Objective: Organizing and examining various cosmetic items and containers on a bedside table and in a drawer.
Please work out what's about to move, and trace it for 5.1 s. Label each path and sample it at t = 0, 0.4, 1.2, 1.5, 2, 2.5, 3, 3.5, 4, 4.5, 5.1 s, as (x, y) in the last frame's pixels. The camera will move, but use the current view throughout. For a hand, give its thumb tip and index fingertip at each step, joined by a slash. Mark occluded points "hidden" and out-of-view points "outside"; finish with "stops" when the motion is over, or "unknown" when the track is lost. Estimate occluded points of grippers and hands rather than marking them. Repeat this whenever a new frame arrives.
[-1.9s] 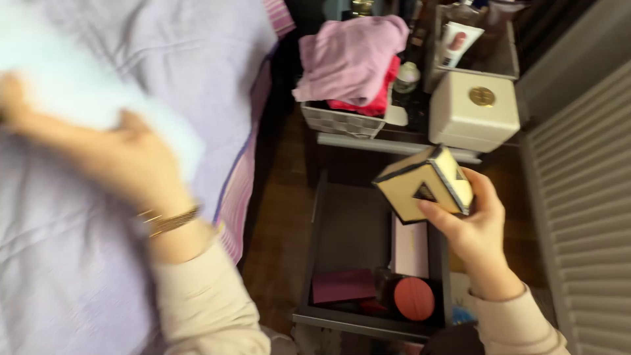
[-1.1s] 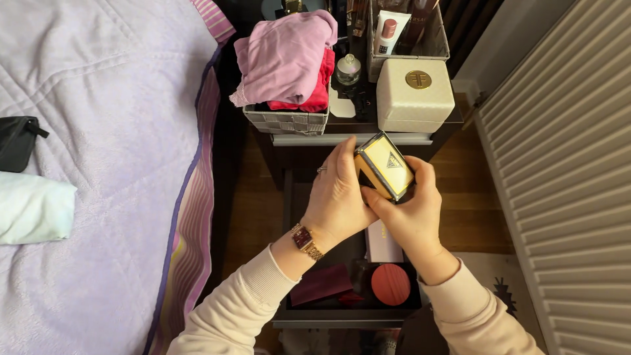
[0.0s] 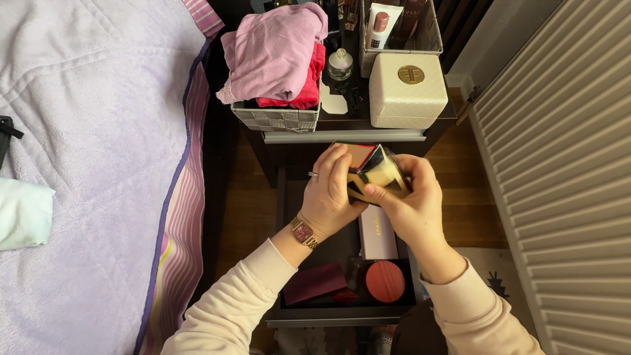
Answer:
cream and black perfume box: (373, 174) (361, 168) (360, 173) (355, 171) (355, 172) (359, 173) (371, 182) (371, 182) (322, 152) (318, 152) (329, 138)
glass perfume bottle: hidden hidden hidden hidden (364, 174) (365, 181) (374, 179) (383, 177) (391, 175) (379, 195) (389, 186)
left hand: (366, 183)/(349, 155) (360, 172)/(335, 148) (361, 178)/(339, 152) (353, 172)/(332, 147) (348, 176)/(328, 147) (359, 182)/(343, 148) (331, 197)/(360, 146) (331, 195)/(351, 154) (318, 191)/(315, 119) (315, 189)/(312, 119) (337, 179)/(316, 118)
right hand: (363, 188)/(392, 168) (327, 222)/(331, 201) (362, 187)/(384, 167) (359, 197)/(376, 190) (341, 223)/(331, 211) (380, 186)/(374, 182) (377, 182)/(375, 172) (377, 178)/(368, 175) (407, 157)/(393, 156) (394, 167)/(387, 163) (406, 159)/(397, 170)

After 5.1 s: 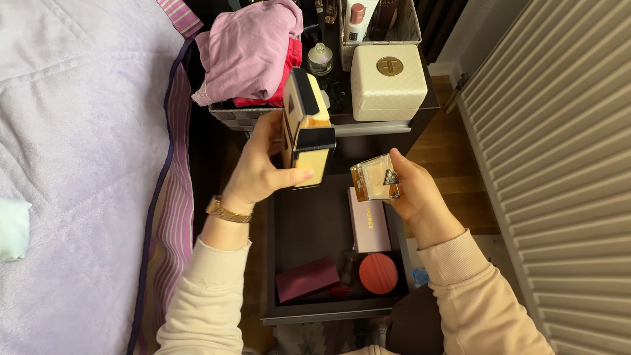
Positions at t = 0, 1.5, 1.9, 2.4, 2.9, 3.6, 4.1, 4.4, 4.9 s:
cream and black perfume box: (307, 133) (387, 41) stops
glass perfume bottle: (376, 178) (379, 182) (370, 184) (367, 162) (367, 154) (357, 155) (358, 155) (361, 152) (303, 126)
left hand: (317, 174)/(293, 114) (379, 157)/(358, 150) (382, 197)/(368, 175) (369, 166)/(362, 159) (349, 152)/(353, 142) (357, 160)/(349, 142) (357, 155)/(351, 137) (358, 156)/(353, 141) (302, 110)/(293, 111)
right hand: (390, 150)/(384, 162) (389, 149)/(383, 162) (386, 148)/(378, 151) (385, 158)/(388, 139) (365, 165)/(379, 141) (370, 168)/(378, 166) (362, 164)/(374, 155) (356, 165)/(377, 153) (369, 56)/(461, 15)

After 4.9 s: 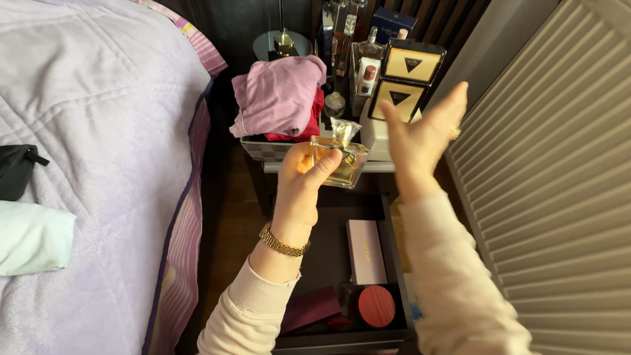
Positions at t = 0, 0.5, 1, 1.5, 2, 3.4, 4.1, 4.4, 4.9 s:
cream and black perfume box: (399, 95) (413, 81) (384, 177) (375, 192) (382, 195) (386, 201) (395, 175) (396, 175) (386, 184)
glass perfume bottle: (338, 160) (319, 151) (331, 154) (331, 158) (351, 172) (368, 181) (385, 175) (390, 175) (376, 182)
left hand: (341, 147)/(328, 147) (321, 143)/(308, 139) (337, 156)/(314, 141) (349, 170)/(320, 151) (361, 176)/(346, 156) (383, 196)/(357, 177) (395, 198)/(377, 191) (397, 203)/(388, 189) (382, 200)/(395, 193)
right hand: (386, 107)/(462, 85) (383, 97)/(454, 75) (355, 199)/(402, 169) (349, 200)/(393, 172) (356, 204)/(397, 164) (373, 197)/(394, 165) (365, 193)/(398, 167) (363, 195)/(388, 165) (350, 215)/(371, 180)

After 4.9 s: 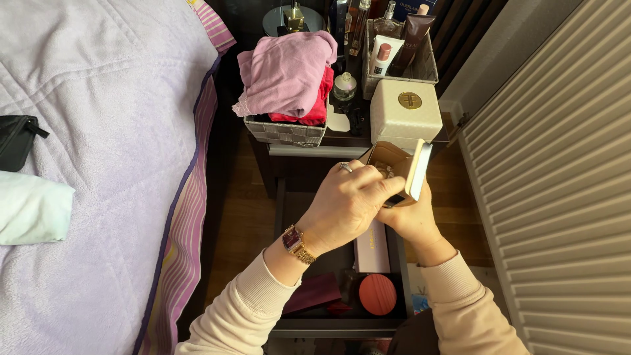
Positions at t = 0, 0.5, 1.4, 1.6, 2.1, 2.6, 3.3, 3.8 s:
cream and black perfume box: (394, 174) (391, 178) (385, 180) (381, 182) (380, 183) (376, 183) (378, 186) (384, 182)
glass perfume bottle: (385, 171) (377, 177) (374, 179) (370, 183) hidden hidden hidden hidden
left hand: (389, 190)/(403, 183) (381, 185)/(382, 143) (365, 197)/(385, 152) (367, 200)/(383, 147) (363, 193)/(381, 158) (373, 178)/(379, 155) (379, 196)/(367, 166) (380, 193)/(372, 160)
right hand: (354, 204)/(379, 169) (334, 204)/(370, 154) (352, 205)/(387, 170) (347, 204)/(382, 169) (342, 208)/(373, 172) (346, 214)/(377, 168) (352, 210)/(375, 176) (363, 199)/(387, 181)

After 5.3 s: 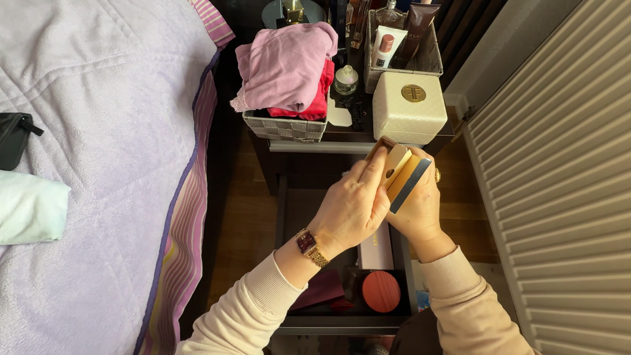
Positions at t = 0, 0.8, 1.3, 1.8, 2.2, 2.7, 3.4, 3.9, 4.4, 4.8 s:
cream and black perfume box: (397, 175) (388, 176) (389, 176) (392, 181) (388, 178) (387, 180) (386, 170) (384, 170) (379, 173) (381, 175)
left hand: (382, 189)/(385, 149) (375, 174)/(371, 137) (375, 166)/(369, 163) (367, 173)/(363, 167) (362, 175)/(380, 157) (380, 179)/(378, 163) (372, 162)/(370, 149) (372, 164)/(368, 154) (363, 160)/(363, 154) (374, 162)/(366, 155)
right hand: (378, 186)/(407, 146) (374, 178)/(399, 151) (371, 189)/(406, 151) (368, 197)/(408, 155) (347, 205)/(386, 156) (359, 208)/(380, 168) (364, 196)/(404, 154) (367, 196)/(408, 150) (359, 196)/(404, 150) (358, 198)/(404, 153)

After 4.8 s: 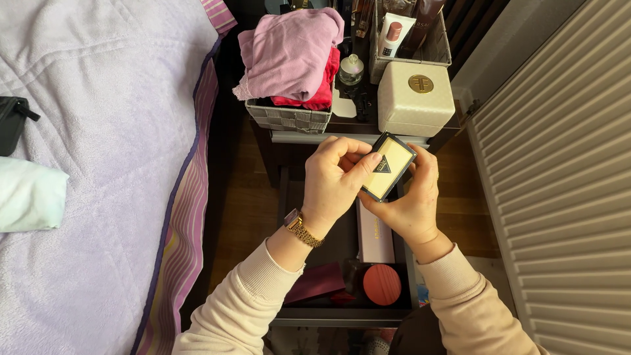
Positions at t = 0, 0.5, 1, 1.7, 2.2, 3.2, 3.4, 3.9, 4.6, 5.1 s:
cream and black perfume box: (386, 168) (389, 171) (401, 158) (408, 160) (407, 161) (383, 166) (379, 173) (410, 168) (389, 170) (404, 173)
left hand: (380, 154)/(371, 147) (377, 156)/(373, 152) (409, 181)/(389, 157) (411, 192)/(399, 154) (409, 193)/(400, 156) (397, 182)/(407, 160) (398, 188)/(407, 176) (386, 197)/(388, 135) (391, 196)/(366, 156) (401, 206)/(379, 155)
right hand: (361, 191)/(410, 145) (363, 194)/(411, 150) (374, 180)/(423, 146) (392, 169)/(434, 151) (391, 170)/(433, 151) (382, 177)/(415, 137) (393, 185)/(400, 157) (394, 189)/(426, 156) (383, 199)/(415, 131) (397, 206)/(417, 150)

